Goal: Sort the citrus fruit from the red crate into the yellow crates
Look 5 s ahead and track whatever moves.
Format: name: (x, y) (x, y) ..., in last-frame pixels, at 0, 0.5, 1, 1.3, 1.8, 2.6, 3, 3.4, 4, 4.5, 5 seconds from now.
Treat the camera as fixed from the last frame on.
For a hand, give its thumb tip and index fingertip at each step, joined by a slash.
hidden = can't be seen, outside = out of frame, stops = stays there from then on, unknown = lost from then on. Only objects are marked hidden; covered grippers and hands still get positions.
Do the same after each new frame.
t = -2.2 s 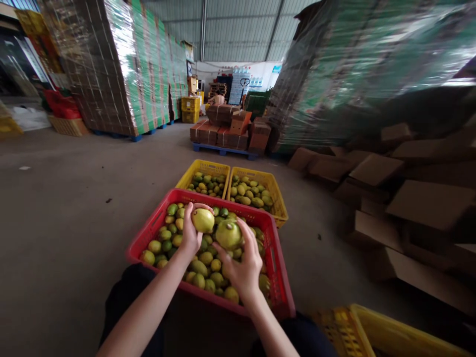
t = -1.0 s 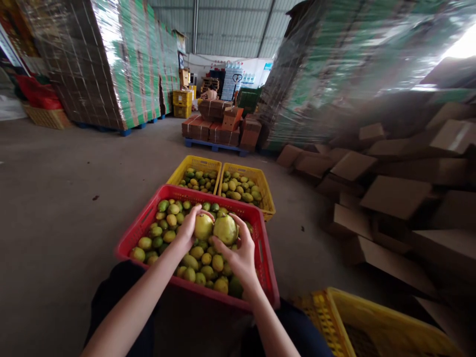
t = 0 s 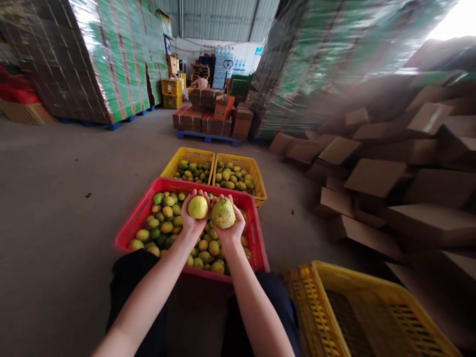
smooth yellow-green lemon: (198, 207) (199, 208) (201, 205) (203, 207) (195, 211) (164, 313) hidden hidden hidden hidden hidden
large blemished yellow-green lemon: (223, 213) (220, 214) (223, 212) (223, 214) (223, 215) (267, 240) (253, 242) (208, 297) hidden hidden hidden
left hand: (191, 196)/(194, 193) (190, 195)/(194, 196) (193, 199)/(197, 194) (193, 202)/(198, 198) (188, 191)/(193, 200) (198, 288)/(198, 276) (176, 221)/(175, 226) (185, 270)/(186, 260) (183, 271)/(188, 260) (172, 251)/(175, 254) (183, 213)/(186, 211)
right hand: (232, 205)/(228, 196) (232, 205)/(225, 198) (233, 206)/(225, 201) (233, 205)/(226, 205) (231, 201)/(222, 198) (276, 232)/(275, 226) (261, 232)/(260, 227) (210, 273)/(200, 283) (255, 209)/(252, 204) (254, 223)/(254, 218) (222, 237)/(222, 239)

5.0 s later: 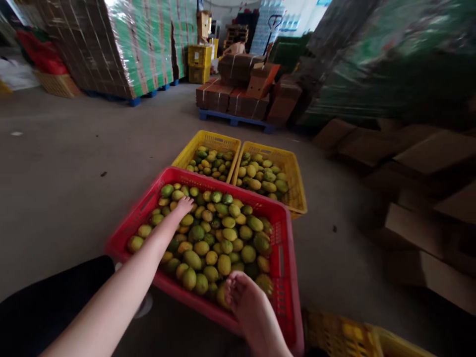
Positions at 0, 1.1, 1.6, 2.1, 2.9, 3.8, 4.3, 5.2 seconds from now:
large pale green lemon: hidden (256, 272) (270, 281) (262, 281) (238, 263) (294, 311) (284, 311) (254, 259)
bright yellow lemon: hidden (176, 221) (176, 221) (178, 213) (175, 300) hidden hidden hidden
left hand: (192, 211)/(195, 210) (179, 206)/(183, 204) (187, 233)/(201, 221) (175, 223)/(182, 217) (185, 212)/(200, 222) (241, 306)/(241, 268) (234, 292)/(239, 274) (234, 247)/(235, 233)
right hand: (235, 273)/(236, 276) (261, 251)/(249, 249) (272, 256)/(269, 257) (265, 257)/(263, 261) (257, 257)/(247, 239) (260, 308)/(338, 353) (257, 305)/outside (262, 244)/(251, 245)

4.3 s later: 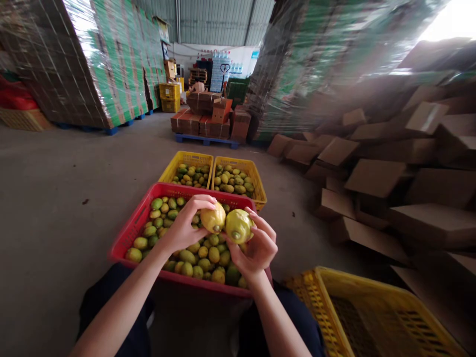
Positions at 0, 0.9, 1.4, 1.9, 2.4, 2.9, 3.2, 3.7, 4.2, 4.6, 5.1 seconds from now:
large pale green lemon: (238, 226) (229, 224) (230, 227) (225, 228) (222, 232) (224, 232) (221, 227) (220, 222) (221, 229) (230, 220) (222, 219)
bright yellow lemon: (213, 217) (208, 223) (197, 220) (190, 217) (187, 220) (189, 223) (192, 224) (187, 227) (184, 226) (192, 219) (195, 225)
left hand: (216, 227)/(215, 210) (214, 212)/(215, 210) (194, 204)/(203, 203) (190, 204)/(195, 202) (188, 204)/(192, 203) (190, 206)/(197, 205) (191, 215)/(199, 212) (183, 203)/(194, 205) (182, 206)/(193, 200) (189, 206)/(198, 198) (188, 204)/(195, 197)
right hand: (229, 235)/(251, 231) (232, 213)/(226, 215) (234, 213)/(225, 214) (228, 215)/(224, 214) (224, 214)/(220, 215) (229, 216)/(219, 215) (225, 218)/(219, 216) (213, 229)/(222, 209) (217, 225)/(223, 210) (237, 212)/(233, 203) (236, 208)/(229, 203)

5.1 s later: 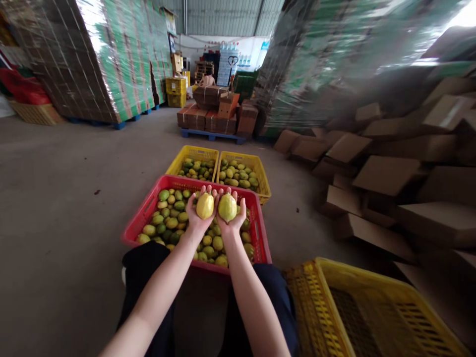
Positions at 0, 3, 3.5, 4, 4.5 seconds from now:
left hand: (196, 193)/(203, 187) (167, 233)/(166, 229) (164, 236)/(165, 232) (168, 233)/(174, 238) (167, 231)/(172, 227)

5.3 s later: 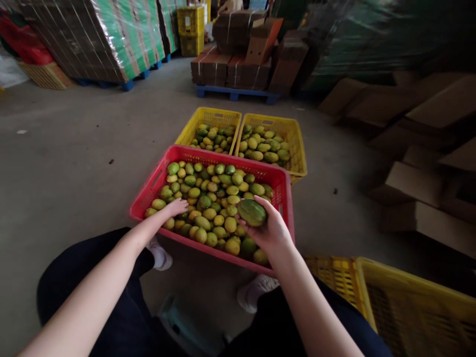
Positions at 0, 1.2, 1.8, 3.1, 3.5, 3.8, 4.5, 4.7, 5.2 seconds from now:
large dark green lemon: (251, 212) (257, 197) (269, 202) (257, 195) (255, 203) (250, 201) stops
small light green lemon: hidden (207, 188) (235, 206) (230, 191) (212, 192) (213, 199) stops
left hand: (184, 212)/(188, 213) (213, 200)/(212, 175) (242, 225)/(245, 197) (227, 196)/(228, 179) (214, 177)/(220, 180) (209, 179)/(217, 184) (212, 178)/(219, 181) (214, 182)/(219, 185) (214, 182)/(219, 184)
right hand: (253, 197)/(248, 199) (251, 212)/(264, 189) (258, 218)/(288, 201) (255, 208)/(275, 195) (268, 192)/(257, 195) (264, 189)/(250, 193) (252, 189)/(246, 191) (250, 190)/(245, 195) (252, 192)/(248, 195)

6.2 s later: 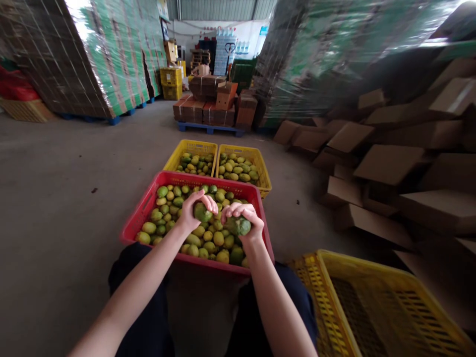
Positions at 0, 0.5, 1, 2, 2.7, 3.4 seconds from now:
large dark green lemon: (239, 224) (233, 216) (229, 208) (232, 206) (230, 209) (248, 206)
small light green lemon: (202, 211) (203, 209) (205, 201) (205, 208) (210, 207) (207, 210)
left hand: (204, 190)/(205, 209) (202, 189)/(204, 200) (200, 194)/(208, 192) (202, 191)/(207, 189) (201, 190)/(210, 183) (208, 203)/(213, 198)
right hand: (242, 209)/(237, 216) (235, 199)/(232, 204) (235, 200)/(232, 198) (239, 195)/(233, 194) (241, 198)/(236, 193) (257, 199)/(253, 191)

